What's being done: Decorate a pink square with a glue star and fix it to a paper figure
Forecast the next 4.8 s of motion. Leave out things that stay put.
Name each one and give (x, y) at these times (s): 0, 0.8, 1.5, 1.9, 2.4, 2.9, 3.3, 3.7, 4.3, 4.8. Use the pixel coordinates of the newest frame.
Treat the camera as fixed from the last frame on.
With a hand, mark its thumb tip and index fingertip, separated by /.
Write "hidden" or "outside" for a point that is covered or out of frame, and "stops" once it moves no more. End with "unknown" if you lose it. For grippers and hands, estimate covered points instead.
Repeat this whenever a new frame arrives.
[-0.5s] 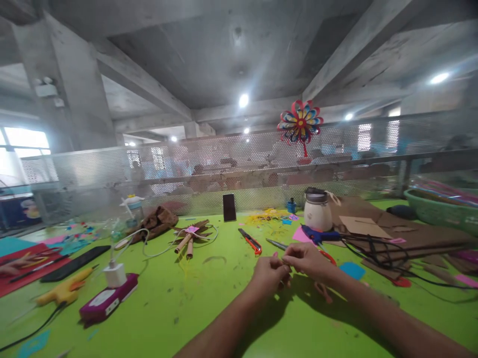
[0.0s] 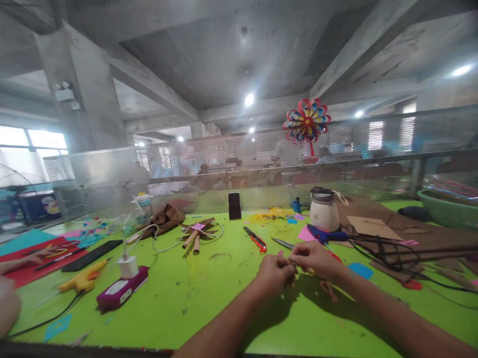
small teal clip: hidden hidden hidden hidden hidden hidden hidden (283, 205) (291, 260) (291, 249)
left hand: (298, 269)/(295, 279) (292, 258)/(292, 264) (283, 246)/(277, 250) (273, 242)/(271, 251) (293, 269)/(287, 284) (293, 274)/(290, 289) (293, 276)/(287, 287) (292, 270)/(285, 283) (294, 256)/(296, 265) (294, 258)/(292, 269)
right hand: (289, 259)/(293, 265) (295, 243)/(299, 252) (300, 241)/(309, 251) (303, 235)/(307, 244) (294, 212)/(297, 212) (288, 216)/(289, 213) (286, 217)/(286, 214) (280, 206)/(283, 207) (294, 246)/(298, 247) (288, 252)/(295, 259)

